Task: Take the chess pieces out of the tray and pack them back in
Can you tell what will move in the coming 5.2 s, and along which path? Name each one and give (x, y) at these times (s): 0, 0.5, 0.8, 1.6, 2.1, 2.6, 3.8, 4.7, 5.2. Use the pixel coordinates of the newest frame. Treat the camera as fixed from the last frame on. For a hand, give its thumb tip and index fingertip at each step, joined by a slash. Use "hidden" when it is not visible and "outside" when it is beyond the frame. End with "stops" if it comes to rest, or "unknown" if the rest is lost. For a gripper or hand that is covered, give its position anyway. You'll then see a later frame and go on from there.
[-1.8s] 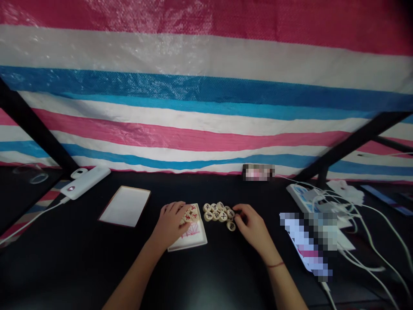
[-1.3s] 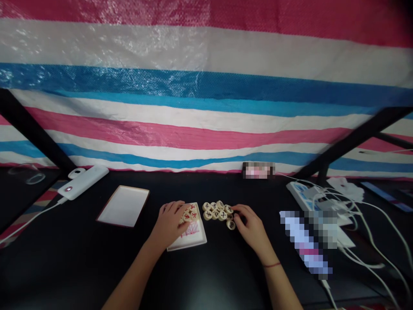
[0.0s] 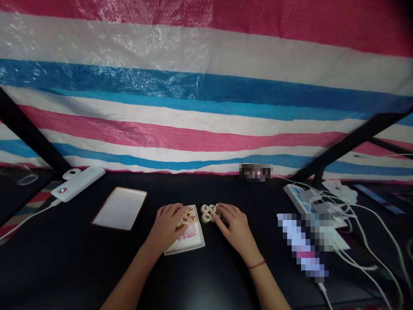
stack of round wooden chess pieces: (205, 209) (204, 210) (203, 209) (174, 228) (172, 235) (175, 233) (170, 230) (170, 230) (173, 223)
stack of round wooden chess pieces: (212, 208) (212, 208) (212, 208) (212, 208) (212, 208) (212, 208) (212, 205) (211, 205) (199, 198)
left hand: (183, 223)/(189, 209) (183, 224)/(188, 209) (182, 223)/(189, 204) (167, 232)/(174, 218) (155, 239)/(166, 233) (158, 236)/(170, 229) (170, 245)/(172, 248) (173, 249)/(177, 225) (180, 221)/(180, 202)
right hand: (215, 215)/(214, 209) (200, 209)/(198, 200) (202, 209)/(200, 204) (175, 231)/(167, 218) (174, 242)/(164, 225) (176, 239)/(168, 230) (208, 204)/(209, 201) (205, 208)/(208, 202) (196, 197)/(196, 194)

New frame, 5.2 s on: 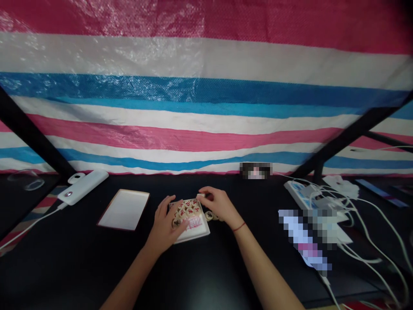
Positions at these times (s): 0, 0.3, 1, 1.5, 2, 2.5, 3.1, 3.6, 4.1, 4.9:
stack of round wooden chess pieces: (201, 197) (186, 206) (193, 208) (185, 222) (185, 222) (185, 222) (185, 222) hidden hidden hidden
stack of round wooden chess pieces: (221, 206) (221, 206) (221, 206) (221, 206) (221, 205) (222, 206) (217, 199) (195, 209) (206, 203) (201, 210)
left hand: (183, 220)/(183, 201) (185, 210)/(188, 201) (185, 226)/(185, 223) (184, 229)/(185, 206) (183, 226)/(187, 205) (183, 226)/(188, 206) (187, 222)/(189, 202) (194, 215)/(197, 206) (190, 221)/(189, 219) (194, 224)/(194, 221)
right hand: (197, 196)/(197, 193) (184, 206)/(185, 200) (192, 210)/(191, 206) (188, 226)/(183, 231) (217, 204)/(217, 200) (218, 207)/(219, 203) (214, 200)/(214, 193) (196, 210)/(195, 204) (205, 202)/(204, 199) (199, 213)/(196, 207)

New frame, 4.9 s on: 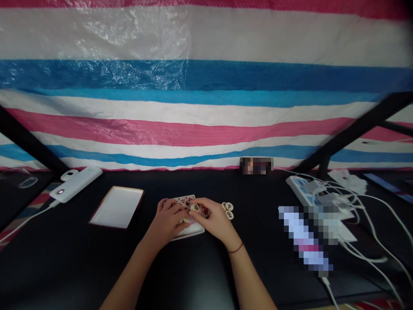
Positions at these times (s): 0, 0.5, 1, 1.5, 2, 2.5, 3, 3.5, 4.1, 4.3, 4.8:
stack of round wooden chess pieces: (195, 208) (194, 210) (194, 213) (192, 217) (190, 216) stops
stack of round wooden chess pieces: (228, 207) (228, 207) (228, 207) (228, 207) (228, 207) (228, 207) (226, 205) (226, 205) (197, 217) (198, 216) (195, 217)
left hand: (188, 222)/(188, 218) (187, 221)/(188, 218) (187, 221)/(187, 223) (182, 220)/(185, 202) (182, 221)/(184, 202) (182, 222)/(185, 202) (185, 221)/(193, 209) (184, 222)/(193, 211) (192, 223)/(189, 198) (192, 227)/(193, 204) (180, 235)/(180, 205)
right hand: (192, 211)/(190, 204) (193, 214)/(188, 209) (193, 216)/(188, 211) (190, 221)/(189, 220) (192, 221)/(186, 212) (191, 215)/(190, 210) (221, 204)/(220, 199) (225, 205)/(221, 200) (194, 220)/(188, 216) stops

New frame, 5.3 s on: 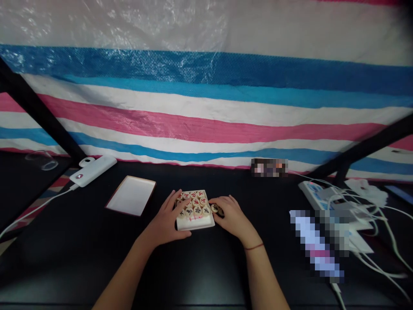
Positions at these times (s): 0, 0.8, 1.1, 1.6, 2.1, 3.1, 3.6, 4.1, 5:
stack of round wooden chess pieces: (215, 208) (187, 223) (187, 223) (183, 223) (182, 221) (182, 221) (181, 221) (182, 219) hidden
stack of round wooden chess pieces: (221, 210) (221, 210) (221, 210) (221, 210) (221, 210) (204, 217) (196, 219) (195, 219) (191, 220)
left hand: (186, 232)/(190, 200) (166, 221)/(178, 224) (167, 221)/(177, 226) (165, 215)/(177, 211) (171, 211)/(179, 205) (185, 228)/(189, 201) (186, 229)/(192, 217) (185, 225)/(190, 216) (188, 224)/(196, 214)
right hand: (216, 213)/(208, 205) (181, 229)/(186, 221) (179, 231)/(186, 221) (186, 227)/(184, 223) (197, 220)/(193, 218) (202, 220)/(200, 212) (192, 224)/(192, 216) (193, 223)/(191, 217) (218, 212)/(216, 206)

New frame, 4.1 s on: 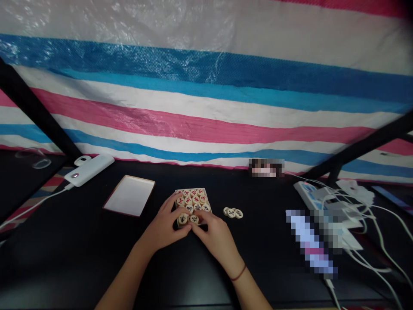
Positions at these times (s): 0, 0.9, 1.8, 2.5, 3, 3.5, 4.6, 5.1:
stack of round wooden chess pieces: (231, 213) hidden (216, 214) (206, 218) (203, 219) (201, 219) hidden hidden
stack of round wooden chess pieces: (238, 214) (238, 214) (238, 214) (238, 214) (238, 214) (238, 214) (228, 211) (225, 212)
left hand: (185, 225)/(190, 216) (188, 224)/(196, 214) (197, 230)/(203, 210) (195, 227)/(200, 212) (194, 226)/(198, 211) (196, 225)/(205, 215) (210, 212)/(215, 207) (210, 218)/(215, 214)
right hand: (193, 223)/(191, 217) (218, 212)/(216, 205) (214, 217)/(212, 209) (199, 223)/(200, 212) (201, 223)/(201, 214) (209, 217)/(205, 216) (224, 208)/(220, 202) (220, 209)/(217, 205)

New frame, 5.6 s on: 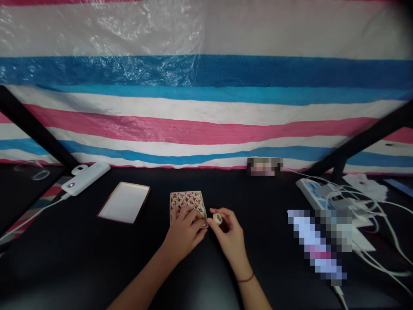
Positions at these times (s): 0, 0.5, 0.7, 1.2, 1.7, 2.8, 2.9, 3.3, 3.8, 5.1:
yellow chess box lid with white inside: (124, 202) (124, 202) (124, 202) (124, 202) (145, 180) (186, 200) (187, 200) (186, 203) (188, 200) (188, 200)
stack of round wooden chess pieces: (217, 219) (201, 221) (201, 221) (201, 215) (201, 215) hidden hidden hidden hidden hidden
left hand: (205, 228)/(206, 223) (192, 233)/(198, 213) (189, 234)/(194, 205) (192, 227)/(188, 209) (148, 194)/(150, 190) (171, 191)/(172, 183) (171, 192)/(173, 184) (172, 197)/(173, 187) (163, 184)/(163, 190) (164, 190)/(165, 192)
right hand: (210, 219)/(216, 213) (197, 228)/(202, 224) (200, 226)/(203, 226) (201, 221)/(202, 212) (211, 218)/(213, 210) (199, 190)/(198, 182) (197, 192)/(199, 185) (198, 197)/(199, 192) (207, 184)/(207, 193) (206, 189)/(207, 197)

